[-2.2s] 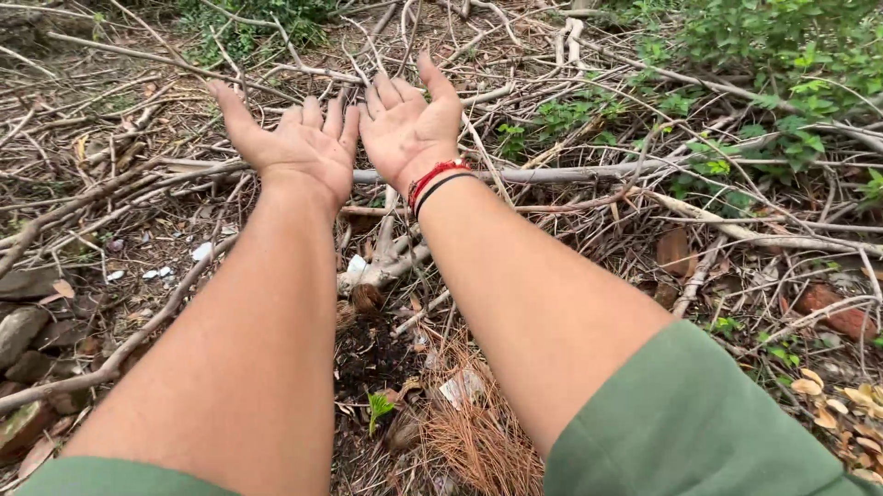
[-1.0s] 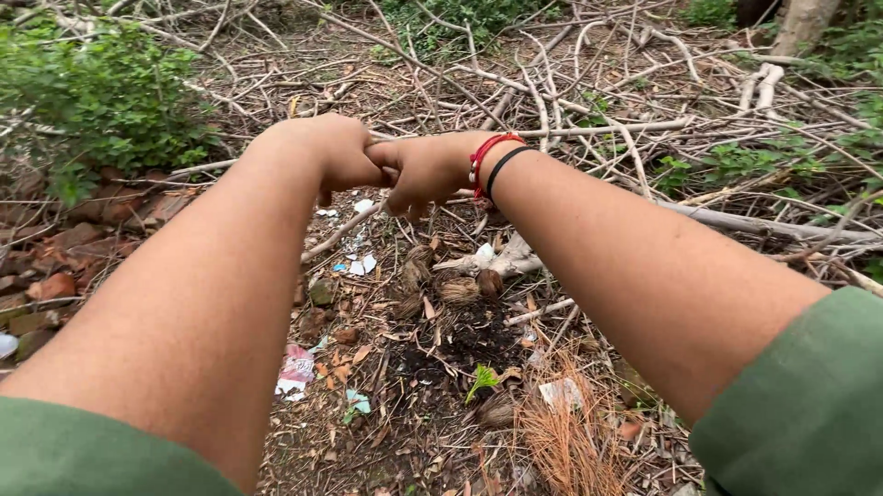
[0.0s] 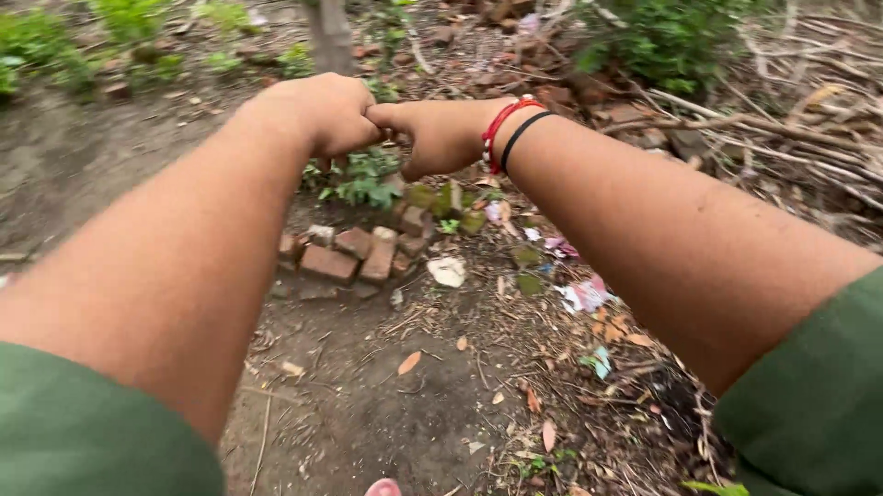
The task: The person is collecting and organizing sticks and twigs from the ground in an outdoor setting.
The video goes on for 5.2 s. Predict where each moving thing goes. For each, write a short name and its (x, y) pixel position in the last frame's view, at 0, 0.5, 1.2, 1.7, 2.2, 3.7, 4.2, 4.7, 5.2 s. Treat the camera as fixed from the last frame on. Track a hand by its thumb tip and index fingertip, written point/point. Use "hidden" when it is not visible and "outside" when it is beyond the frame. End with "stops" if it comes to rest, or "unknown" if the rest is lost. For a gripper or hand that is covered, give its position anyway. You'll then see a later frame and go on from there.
left hand: (376, 136)/(357, 134) (0, 118)/outside outside outside outside outside outside outside outside
right hand: (408, 176)/(377, 139) (47, 158)/outside outside (30, 197)/outside (16, 208)/(12, 191) outside outside outside outside

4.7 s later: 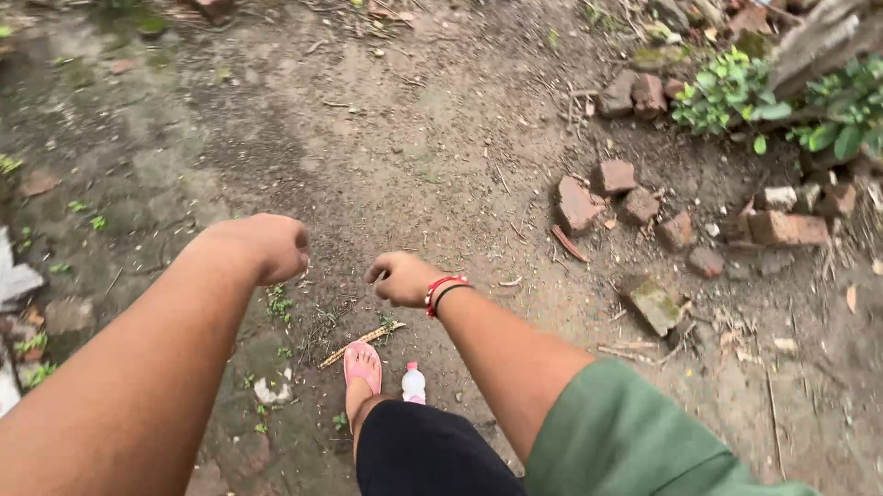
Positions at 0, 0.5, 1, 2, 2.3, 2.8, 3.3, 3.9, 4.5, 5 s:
white plastic bottle with pink label and cap: (414, 390) (414, 390) (414, 390) (414, 390) (414, 390) (410, 397) (392, 386) (386, 372) (372, 372) (371, 344)
flat pale yellow stick: (362, 340) (362, 340) (362, 340) (362, 340) (362, 340) (362, 340) (362, 340) (362, 340) (374, 324) (405, 305)
left hand: (304, 270)/(307, 252) (324, 200)/(326, 192) (354, 231)/(363, 223) (377, 384)/(387, 366) (380, 399)/(399, 376) (380, 411)/(397, 387) (397, 365)/(391, 365) (374, 351)/(369, 333) (360, 337)/(356, 318) (372, 320)/(375, 320)
right hand: (384, 286)/(375, 279) (391, 277)/(390, 269) (392, 308)/(398, 296) (390, 437)/(394, 421) (403, 418)/(407, 403) (405, 417)/(403, 400) (381, 404)/(405, 382) (384, 376)/(406, 377) (371, 375)/(384, 373) (368, 356)/(380, 346)

